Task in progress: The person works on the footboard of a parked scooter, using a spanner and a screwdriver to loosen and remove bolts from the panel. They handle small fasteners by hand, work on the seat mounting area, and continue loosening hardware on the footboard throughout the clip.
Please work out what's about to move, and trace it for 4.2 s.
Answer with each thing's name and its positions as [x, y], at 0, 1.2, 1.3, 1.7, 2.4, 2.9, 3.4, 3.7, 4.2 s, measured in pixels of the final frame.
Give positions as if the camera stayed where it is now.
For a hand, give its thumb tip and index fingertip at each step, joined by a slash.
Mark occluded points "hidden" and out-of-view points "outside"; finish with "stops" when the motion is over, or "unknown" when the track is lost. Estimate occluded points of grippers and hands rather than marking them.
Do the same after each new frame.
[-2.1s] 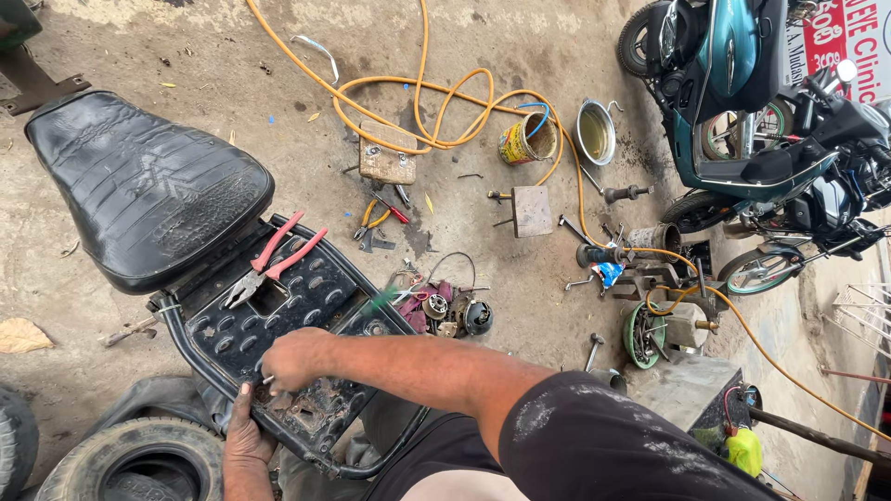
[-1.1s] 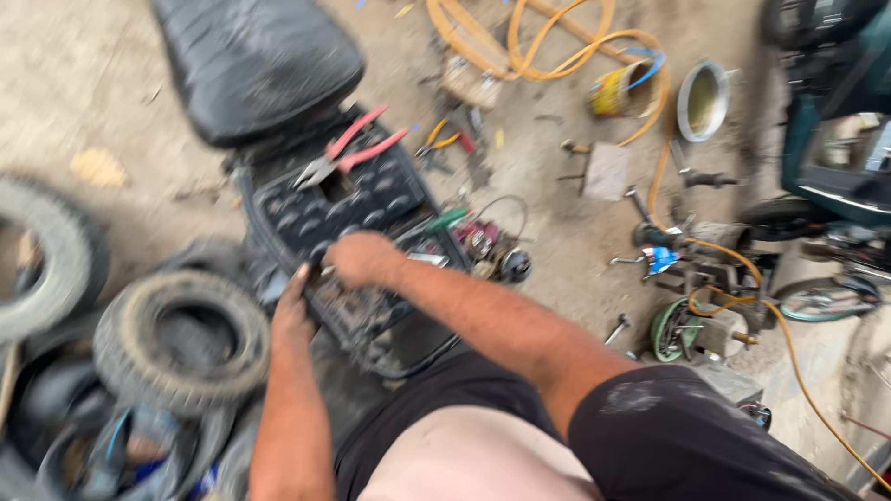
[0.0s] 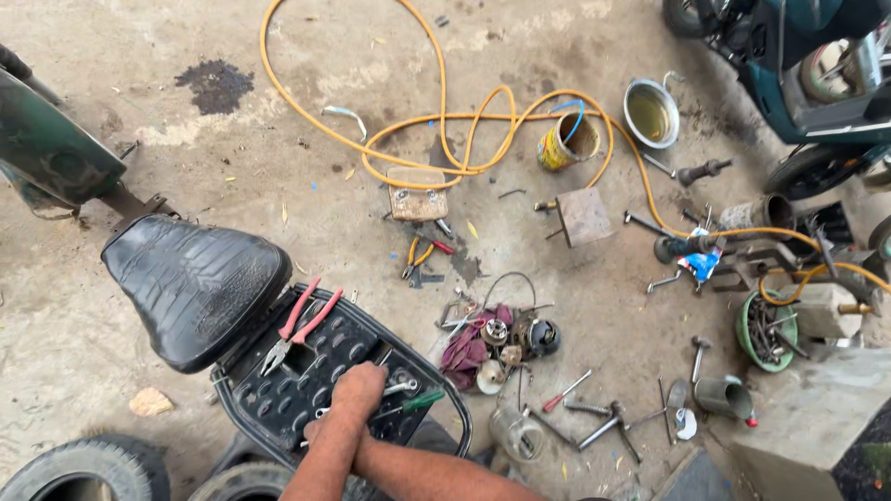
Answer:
green-handled screwdriver: [393, 411] [412, 381] [412, 380] [410, 380] [416, 398] [407, 400] [399, 402] [397, 400] [404, 434]
silver ring spanner: [368, 398] [315, 348] [312, 371] [334, 423] [294, 468] [323, 458] [349, 450] [354, 450] [361, 478]
left hand: [374, 379]/[375, 380] [299, 368]/[293, 360] [308, 389]/[294, 380] [316, 466]/[319, 454] [282, 457]/[275, 445] [332, 413]/[335, 400] [333, 404]/[339, 401] [328, 399]/[333, 387] [293, 420]/[328, 397]
right hand: [298, 455]/[307, 442] [328, 433]/[337, 405] [329, 426]/[343, 399] [335, 417]/[343, 405] [338, 385]/[351, 380] [344, 378]/[353, 382] [339, 382]/[348, 385] [341, 380]/[350, 384] [345, 392]/[354, 402]

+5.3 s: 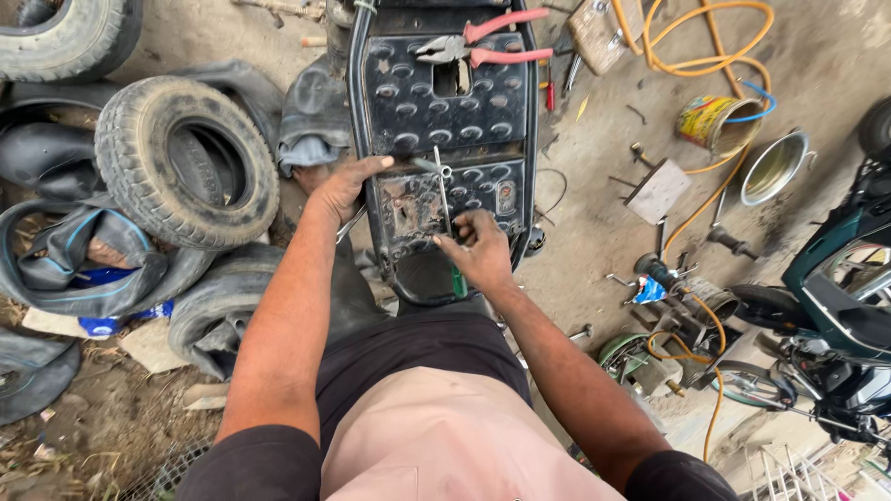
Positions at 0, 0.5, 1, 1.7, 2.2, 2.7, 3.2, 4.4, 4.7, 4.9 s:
green-handled screwdriver: [447, 220] [453, 218] [496, 176] [492, 178] [466, 100] [362, 209] [411, 230] [502, 156] [478, 117] [403, 114]
tubular steel box spanner: [430, 167] [432, 166] [430, 163] [429, 163] [419, 171] [419, 174] [433, 173] [443, 154] [435, 171] [423, 177]
left hand: [391, 159]/[400, 163] [390, 164]/[396, 165] [388, 167]/[391, 164] [386, 172]/[390, 163] [389, 175]/[390, 163] [389, 172]/[379, 124] [391, 177]/[398, 152] [390, 173]/[397, 162] [389, 175]/[383, 139] [390, 175]/[378, 133]
right hand: [439, 238]/[461, 224] [437, 247]/[457, 260] [502, 185]/[521, 184] [568, 172]/[552, 177] [468, 31]/[483, 30] [247, 274]/[294, 242] [339, 307]/[353, 296] [567, 148]/[556, 149] [496, 43]/[508, 44] [337, 62]/[362, 56]

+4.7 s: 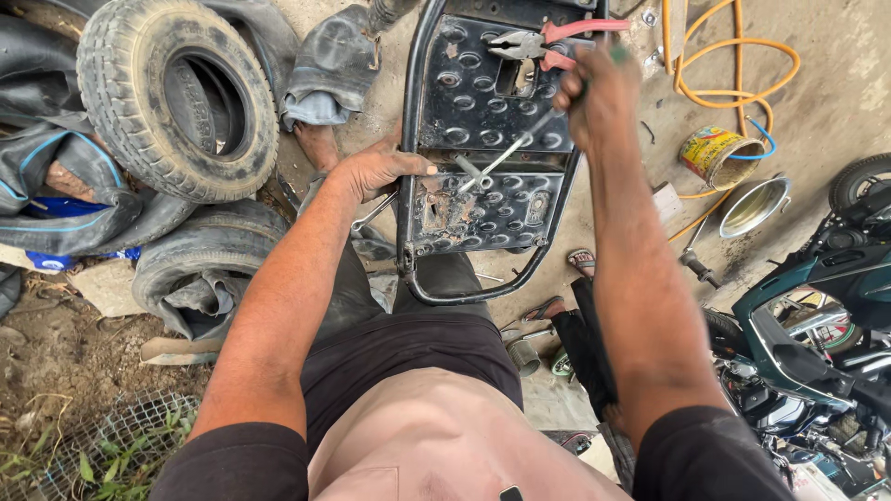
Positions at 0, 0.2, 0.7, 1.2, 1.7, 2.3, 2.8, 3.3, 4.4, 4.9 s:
green-handled screwdriver: [535, 128] [467, 114] [464, 232] [514, 206] [543, 169] [514, 204] [528, 180] [432, 127] [474, 213] [491, 166]
silver ring spanner: [376, 209] [373, 211] [373, 209] [374, 210] [372, 214] [366, 198] [372, 216] [369, 210] [344, 216] [346, 218]
tubular steel box spanner: [472, 171] [467, 181] [483, 178] [482, 161] [475, 149] [460, 169] [467, 165] [464, 181] [452, 154] [433, 142]
left hand: [427, 170]/[420, 124] [428, 170]/[417, 117] [427, 168]/[419, 135] [427, 165]/[425, 147] [424, 163]/[427, 162] [419, 163]/[396, 138] [421, 164]/[379, 143] [428, 168]/[413, 144] [375, 156]/[382, 154] [377, 155]/[383, 141]
right hand: [575, 55]/[586, 59] [411, 43]/[436, 40] [384, 313]/[384, 271] [524, 254]/[540, 241] [579, 188]/[588, 181] [567, 217]/[555, 213] [587, 169]/[582, 179] [347, 76]/[362, 61] [477, 269]/[492, 263] [544, 198]/[560, 189]

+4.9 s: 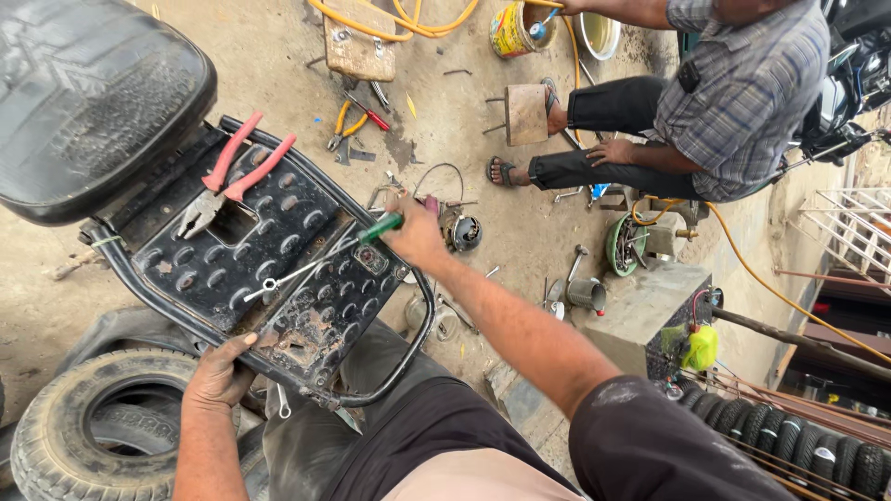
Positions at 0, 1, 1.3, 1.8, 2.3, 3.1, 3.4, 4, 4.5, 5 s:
green-handled screwdriver: [326, 257] [241, 375] [325, 334] [335, 270] [277, 250] [249, 230] [263, 235] [199, 360] [183, 352] [257, 392]
silver ring spanner: [281, 397] [278, 394] [277, 393] [277, 392] [280, 390] [281, 387] [281, 388] [280, 391] [278, 389] [268, 409]
tubular steel box spanner: [267, 294] [288, 311] [293, 292] [274, 280] [259, 306] [275, 319] [283, 336] [267, 328] [255, 322] [276, 332]
left hand: [251, 339]/[252, 321] [252, 337]/[257, 321] [252, 335]/[259, 316] [250, 331]/[261, 324] [254, 329]/[261, 320] [260, 324]/[265, 313] [259, 328]/[261, 309] [251, 327]/[253, 310] [251, 321]/[252, 304] [232, 348]/[241, 314]
right hand: [386, 233]/[390, 214] [166, 472]/[178, 455] [338, 421]/[331, 395] [395, 280]/[404, 254] [276, 201]/[292, 166] [232, 218]/[243, 182] [256, 259]/[256, 255] [263, 329]/[235, 326] [253, 334]/[266, 310] [279, 381]/[276, 311]

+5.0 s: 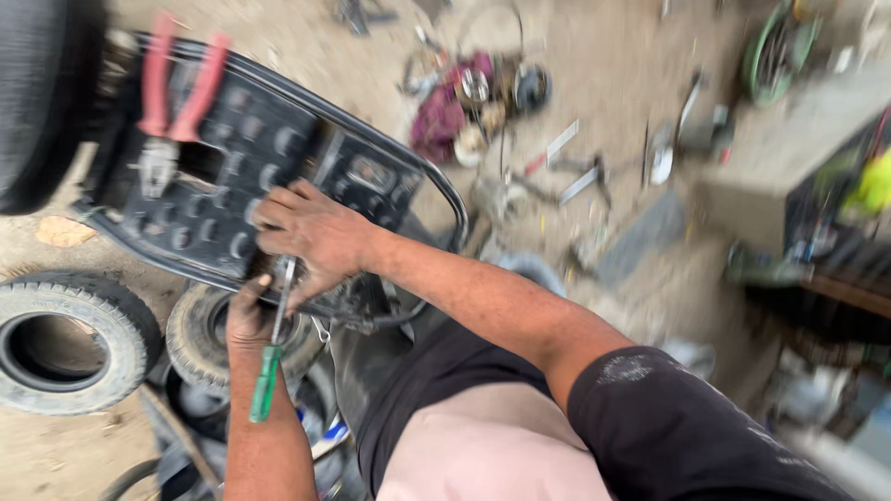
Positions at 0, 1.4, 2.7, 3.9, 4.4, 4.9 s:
green-handled screwdriver: [277, 331] [286, 187] [239, 225] [334, 166] [338, 223] [366, 235]
silver ring spanner: [319, 327] [336, 303] [338, 290] hidden hidden hidden
tubular steel box spanner: [283, 270] [286, 215] [298, 204] [309, 210] [308, 217] [313, 211]
left hand: [266, 280]/[273, 241] [294, 248]/[293, 224] [299, 229]/[307, 212] [294, 237]/[293, 208] [286, 236]/[300, 217] [285, 239]/[296, 210]
right hand: [298, 317]/[277, 248] [277, 247]/[257, 224] [297, 209]/[284, 211] [320, 225]/[297, 230] [303, 254]/[292, 234] [318, 239]/[294, 222]

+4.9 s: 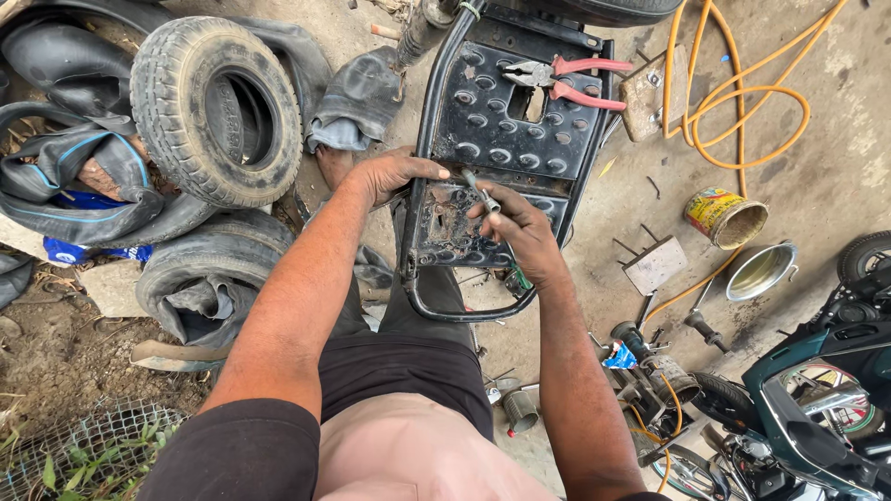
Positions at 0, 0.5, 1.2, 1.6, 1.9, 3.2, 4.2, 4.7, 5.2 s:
green-handled screwdriver: [512, 259] [528, 240] [551, 213] [524, 259] [509, 229] [503, 200] stops
tubular steel box spanner: [482, 193] [480, 196] [473, 183] [470, 181] [470, 181] [481, 179] [483, 183] [480, 190] [517, 235]
left hand: [446, 174]/[450, 165] [441, 176]/[439, 161] [442, 180]/[449, 167] [441, 180]/[447, 163] [440, 180]/[446, 164] [445, 178]/[453, 141] [431, 151]/[435, 158] [425, 153]/[438, 138] [418, 133]/[437, 153]
right hand: [487, 217]/[481, 186] [492, 213]/[489, 190] [481, 202]/[495, 189] [512, 200]/[514, 217] [527, 153]/[538, 147] [486, 179]/[503, 187] [484, 183]/[493, 183] [480, 185]/[487, 189] [534, 162]/[528, 184]

